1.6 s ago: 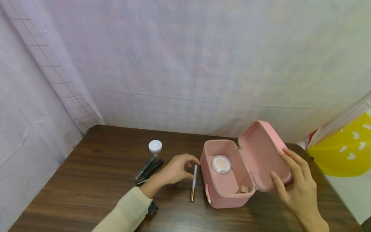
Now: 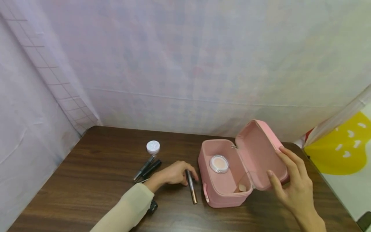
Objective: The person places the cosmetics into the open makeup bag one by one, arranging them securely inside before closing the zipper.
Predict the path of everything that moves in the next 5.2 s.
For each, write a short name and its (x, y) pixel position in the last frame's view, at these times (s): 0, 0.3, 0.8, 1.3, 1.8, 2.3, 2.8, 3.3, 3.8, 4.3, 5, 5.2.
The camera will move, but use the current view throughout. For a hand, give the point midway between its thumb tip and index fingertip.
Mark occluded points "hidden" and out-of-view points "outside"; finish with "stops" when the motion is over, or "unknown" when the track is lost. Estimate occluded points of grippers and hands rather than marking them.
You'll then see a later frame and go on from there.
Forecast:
slim silver and gold cosmetic tube: (191, 186) (190, 187) (190, 186) (190, 187) (190, 187) (189, 187) (189, 187) (193, 182) (200, 178) (209, 171) (221, 167) (221, 168)
left hand: (197, 180) (197, 180) (196, 181) (195, 182) (195, 183) (194, 183) (195, 182) (198, 178) (205, 172) (213, 166) (225, 162) (225, 163)

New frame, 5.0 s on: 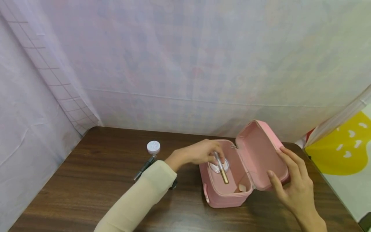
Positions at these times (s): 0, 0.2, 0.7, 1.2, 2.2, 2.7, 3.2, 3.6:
left hand: (225, 162) (225, 163) (225, 165) (223, 170) (222, 171) (216, 173) (217, 172) (219, 166)

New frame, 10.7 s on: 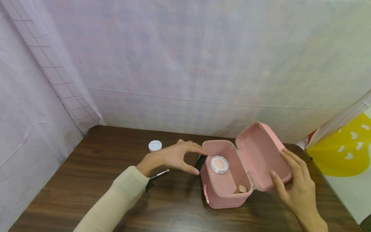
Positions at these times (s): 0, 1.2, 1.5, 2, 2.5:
black rectangular lipstick: (201, 162) (223, 169) (224, 173) (223, 176) hidden
left hand: (208, 162) (230, 171) (231, 175) (230, 179) unknown

